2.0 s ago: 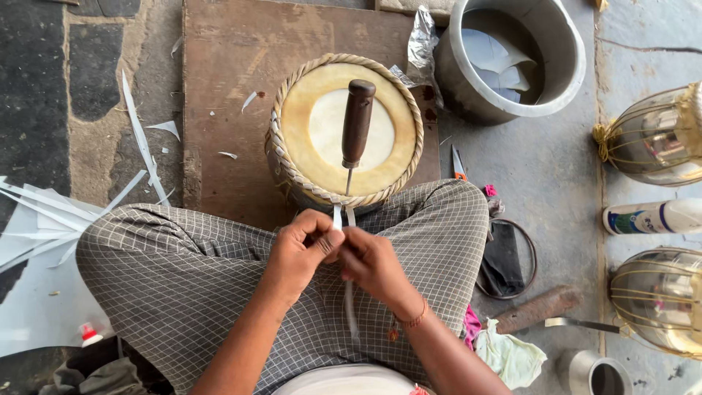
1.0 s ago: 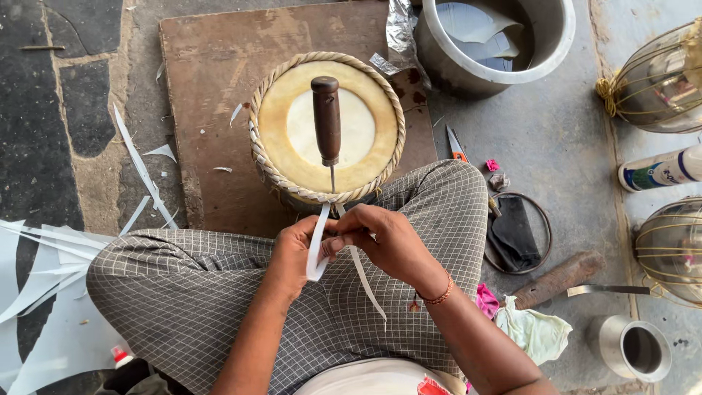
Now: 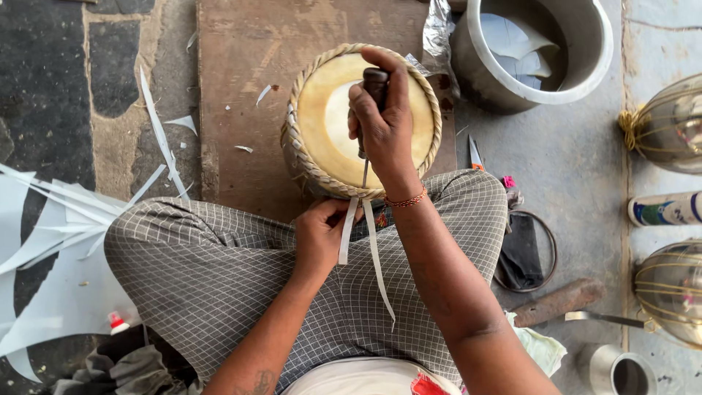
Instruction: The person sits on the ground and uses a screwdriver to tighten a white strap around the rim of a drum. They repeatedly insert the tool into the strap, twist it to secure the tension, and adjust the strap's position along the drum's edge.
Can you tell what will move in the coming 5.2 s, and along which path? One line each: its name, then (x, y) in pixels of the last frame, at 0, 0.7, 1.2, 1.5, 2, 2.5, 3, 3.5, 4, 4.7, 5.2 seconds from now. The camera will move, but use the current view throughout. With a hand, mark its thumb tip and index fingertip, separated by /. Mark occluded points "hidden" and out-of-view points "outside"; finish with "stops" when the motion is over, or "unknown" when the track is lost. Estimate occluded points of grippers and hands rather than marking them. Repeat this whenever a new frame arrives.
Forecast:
wooden-handled screwdriver: (371, 118) (378, 118) (457, 105) (372, 336) (378, 340) (378, 340) hidden hidden hidden (452, 136) (388, 117)
white strap: (346, 236) (358, 219) (358, 219) (358, 219) (370, 209) (382, 181) (390, 154) (398, 127) stops
left hand: (360, 210)/(355, 207) (350, 202)/(361, 187) (350, 196)/(366, 182) (356, 193)/(358, 181) (354, 189)/(359, 186) (356, 192)/(359, 183) (358, 197)/(349, 189) (354, 180)/(350, 168) (343, 199)/(335, 186) (380, 181)/(369, 182) (376, 179)/(363, 183)
right hand: (355, 91)/(366, 57) (363, 106)/(379, 77) (465, 135)/(450, 126) (387, 302)/(361, 288) (385, 219)/(382, 226) (368, 187)/(375, 174) (371, 199)/(376, 178) (362, 173)/(373, 169) (369, 326)/(356, 286) (468, 108)/(494, 82) (366, 111)/(386, 84)

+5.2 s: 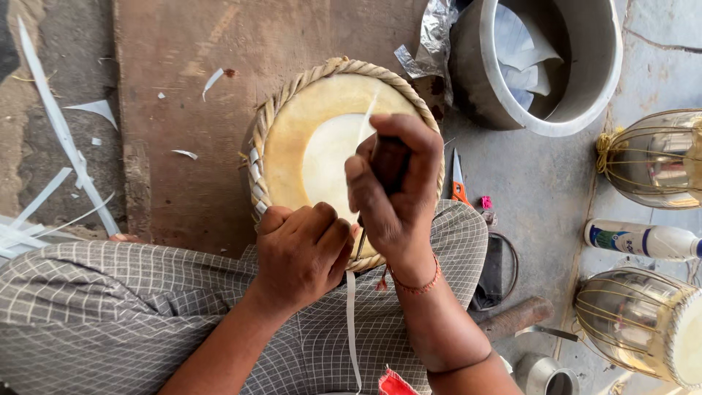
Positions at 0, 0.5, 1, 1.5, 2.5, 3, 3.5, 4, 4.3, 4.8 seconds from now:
wooden-handled screwdriver: (386, 173) (381, 182) (378, 185) (378, 185) (378, 185) (378, 185) (378, 185) (378, 185) (360, 149) (363, 156)
white strap: (352, 329) (352, 329) (337, 300) (347, 314) (332, 299) (322, 287) (324, 286) (328, 281) (331, 275) (352, 293)
left hand: (358, 230)/(342, 235) (356, 216)/(346, 210) (335, 246)/(336, 259) (325, 259)/(338, 249) (340, 251)/(341, 245) (317, 243)/(319, 237) (317, 238)/(318, 233) (324, 232)/(323, 226) (324, 227)/(316, 224) (334, 245)/(352, 229)
right hand: (357, 156)/(388, 127) (383, 154)/(387, 123) (328, 284)/(324, 280) (383, 286)/(382, 278) (324, 296)/(330, 295) (436, 212)/(442, 211) (399, 216)/(402, 209) (422, 198)/(425, 180) (337, 113)/(347, 82) (342, 145)/(378, 102)

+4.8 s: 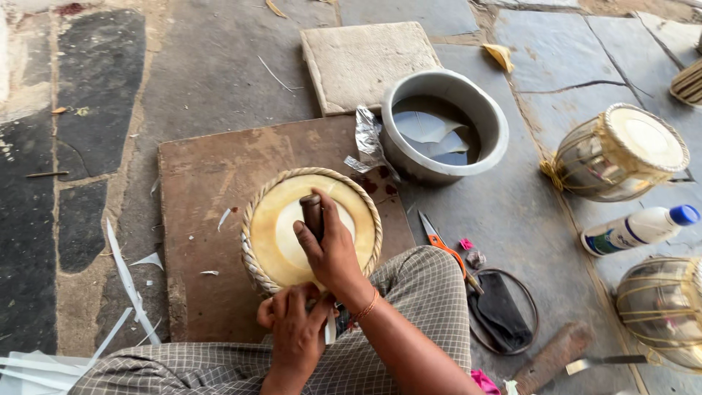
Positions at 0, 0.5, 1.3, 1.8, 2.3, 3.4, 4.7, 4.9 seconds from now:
wooden-handled screwdriver: (315, 225) (336, 316) outside outside outside (378, 242) (412, 357) (395, 352)
white strap: (330, 327) (330, 327) (380, 220) (374, 320) (327, 231) stops
left hand: (328, 308)/(336, 289) (324, 301)/(322, 284) (325, 306)/(323, 291) (332, 304)/(322, 291) (341, 305)/(339, 292) (351, 316)/(337, 304) (351, 310)/(340, 297) (349, 307)/(338, 293)
right hand: (298, 222)/(313, 190) (355, 303)/(342, 289) (367, 233)/(367, 233) (335, 274)/(341, 274) (385, 334)/(362, 340) (387, 218)/(391, 204) (409, 373)/(403, 331) (396, 365)/(392, 323)

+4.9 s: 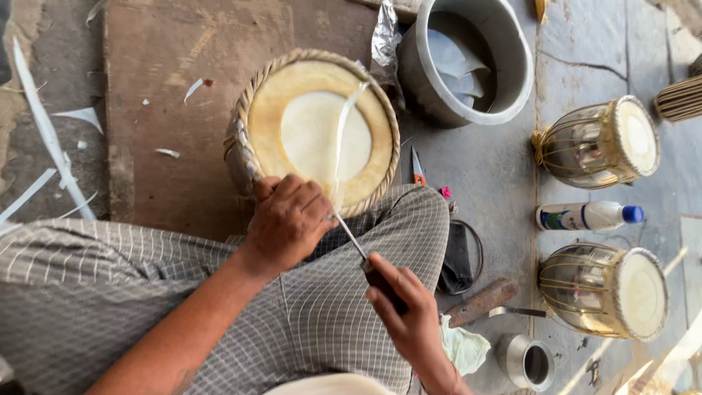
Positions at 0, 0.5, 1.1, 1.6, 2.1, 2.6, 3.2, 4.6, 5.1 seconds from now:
wooden-handled screwdriver: (381, 281) (343, 281) (370, 300) (370, 300) (370, 300) (350, 276) (348, 273) (353, 293) (358, 317)
white strap: (343, 137) (343, 137) (364, 259) (366, 252) (358, 240) (327, 185) (327, 180) hidden hidden
left hand: (335, 226)/(329, 210) (326, 204)/(322, 197) (337, 210)/(337, 205) (342, 243)/(330, 238) (361, 273)/(349, 271) (311, 198)/(297, 200) (312, 195)/(302, 200) (301, 210)/(291, 206) unknown
right hand: (371, 291)/(378, 252) (356, 269)/(339, 244) (380, 225)/(344, 242) (371, 290)/(363, 278) (355, 275)/(354, 238) (322, 284)/(335, 238) (322, 284)/(332, 242) (333, 281)/(316, 254) unknown

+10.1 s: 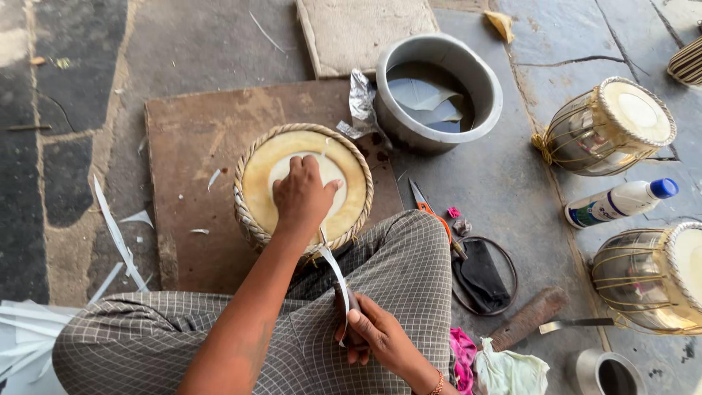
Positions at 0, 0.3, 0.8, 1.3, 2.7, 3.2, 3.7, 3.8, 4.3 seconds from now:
wooden-handled screwdriver: (347, 315) (356, 315) (356, 315) (356, 315) (346, 311) (376, 364) (379, 381) stops
white strap: (324, 159) (322, 229) (332, 248) (340, 256) (323, 225) (340, 255) (354, 251) (359, 248) (348, 259)
left hand: (338, 183)/(315, 167) (349, 177)/(342, 176) (353, 273)/(353, 264) (358, 283)/(344, 268) (334, 234)/(320, 235) (316, 260)/(321, 246) (323, 253)/(316, 240) stops
right hand: (354, 308)/(340, 298) (379, 275)/(360, 277) (367, 274)/(359, 269) (366, 281)/(364, 281) (337, 300)/(330, 284) (374, 344)/(378, 338) (383, 255)/(368, 268) (370, 259)/(354, 265) (383, 257)/(369, 269)

